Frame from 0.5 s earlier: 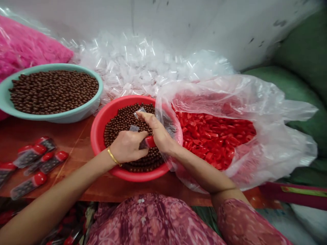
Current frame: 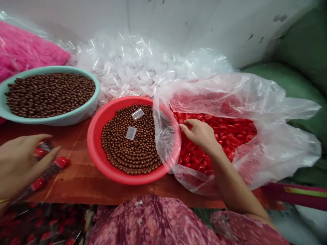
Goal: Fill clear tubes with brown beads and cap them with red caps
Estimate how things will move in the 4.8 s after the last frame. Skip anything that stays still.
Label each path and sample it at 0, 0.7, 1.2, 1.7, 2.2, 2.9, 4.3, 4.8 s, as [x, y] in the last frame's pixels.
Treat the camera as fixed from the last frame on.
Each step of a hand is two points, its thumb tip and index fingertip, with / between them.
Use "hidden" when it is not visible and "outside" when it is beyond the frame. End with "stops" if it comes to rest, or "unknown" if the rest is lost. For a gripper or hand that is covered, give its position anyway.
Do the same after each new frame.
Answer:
bead-filled clear tube with red cap: [112, 149] [31, 162] stops
clear plastic tube: [131, 133] [133, 139] [146, 124] [141, 125] [141, 128] [144, 134] hidden hidden
red cap: hidden [195, 129] [202, 129] [166, 125] [154, 121] [153, 129] hidden hidden
clear plastic tube: [138, 114] [138, 114] [138, 114] [138, 114] [138, 114] [138, 114] [138, 114] [141, 123]
right hand: [181, 125]/[183, 124] [192, 130]/[191, 124] [210, 128]/[211, 128] [160, 124]/[159, 128] [149, 126]/[141, 119] [146, 133]/[144, 131] [184, 135]/[181, 134] [197, 136]/[196, 134]

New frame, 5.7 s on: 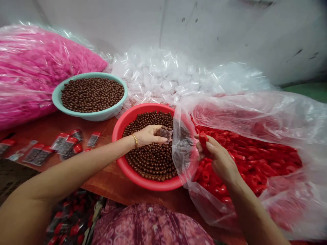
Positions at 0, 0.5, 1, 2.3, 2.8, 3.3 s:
clear plastic tube: [165, 133] [161, 131] [159, 138] [163, 148] [149, 147] [81, 149]
red cap: [203, 140] [178, 124] [168, 125] [168, 147] [158, 147] [88, 147]
left hand: [168, 142]/[170, 135] [166, 137]/[165, 137] [162, 142]/[163, 143] [164, 154]/[163, 150] [156, 153]/[149, 150] [88, 147]/[84, 152]
right hand: [203, 142]/[194, 138] [172, 128]/[172, 122] [166, 130]/[165, 125] [168, 118]/[153, 115] [201, 122]/[177, 121] [206, 142]/[202, 135]

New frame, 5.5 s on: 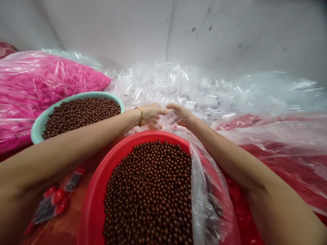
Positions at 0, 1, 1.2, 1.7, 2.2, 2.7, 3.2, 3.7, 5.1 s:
handful of clear plastic tubes: [168, 119] [148, 163] stops
clear plastic tube: hidden [134, 221] [136, 216] [149, 211] [156, 209] [166, 207] [169, 196] [172, 187] [165, 207]
red cap: hidden hidden hidden hidden outside [220, 219] [204, 202] [216, 202] [192, 212]
left hand: [170, 113]/[165, 111] [120, 219]/[137, 207] [126, 213]/[142, 203] [146, 220]/[145, 212] [160, 213]/[160, 212] outside/[180, 213] [157, 217]/[156, 215] [179, 216]/[181, 192] [178, 240]/[175, 208]

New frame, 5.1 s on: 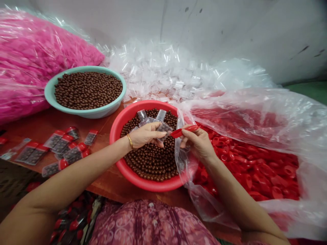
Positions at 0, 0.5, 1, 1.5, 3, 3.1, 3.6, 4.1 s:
clear plastic tube: [163, 130] [165, 132] [160, 130] [162, 134] [162, 132] [162, 129] [160, 131] [163, 140]
red cap: [177, 133] [176, 136] [178, 132] [176, 127] [175, 118] [173, 120] [165, 127] [167, 139]
left hand: [171, 135]/[169, 132] [172, 139]/[168, 135] [168, 131]/[163, 131] [169, 142]/[166, 138] [166, 141]/[166, 136] [167, 138]/[166, 134] [168, 137]/[164, 134] [166, 151]/[164, 147]
right hand: [181, 130]/[181, 131] [178, 134]/[175, 133] [173, 137]/[173, 134] [170, 134]/[170, 129] [171, 124]/[167, 118] [172, 123]/[165, 119] [170, 134]/[162, 119] [172, 149]/[166, 132]

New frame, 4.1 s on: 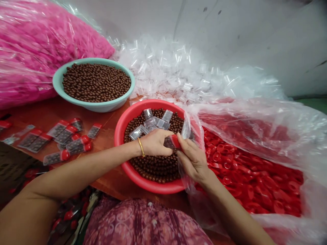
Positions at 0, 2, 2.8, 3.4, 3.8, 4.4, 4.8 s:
clear plastic tube: hidden [136, 131] [138, 137] hidden hidden [170, 136] [172, 131]
red cap: hidden [225, 153] [239, 156] [238, 159] [235, 159] [213, 147] [181, 126]
right hand: [178, 152]/[177, 134] [214, 150]/[223, 156] [230, 159]/[230, 158] [229, 159]/[229, 159] [226, 159]/[225, 160] [217, 145]/[222, 146] [183, 131]/[187, 132]

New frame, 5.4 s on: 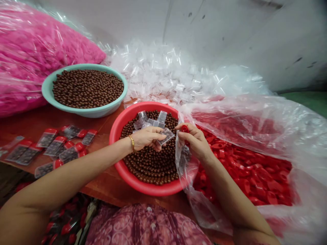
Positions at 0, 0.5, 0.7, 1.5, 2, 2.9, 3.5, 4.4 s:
red cap: [183, 129] [180, 138] [182, 138] [183, 139] [184, 139] [181, 130] [178, 128] [176, 129]
left hand: [171, 138]/[168, 139] [169, 138]/[168, 138] [168, 136]/[169, 137] [169, 144]/[171, 141] [165, 136]/[171, 134] [166, 132]/[168, 130] [166, 133]/[167, 130] [171, 136]/[167, 132]
right hand: [177, 133]/[175, 129] [168, 139]/[167, 131] [168, 138]/[168, 132] [170, 143]/[177, 143] [171, 138]/[171, 135] [179, 129]/[175, 130] [176, 127]/[176, 129] [176, 136]/[177, 129]

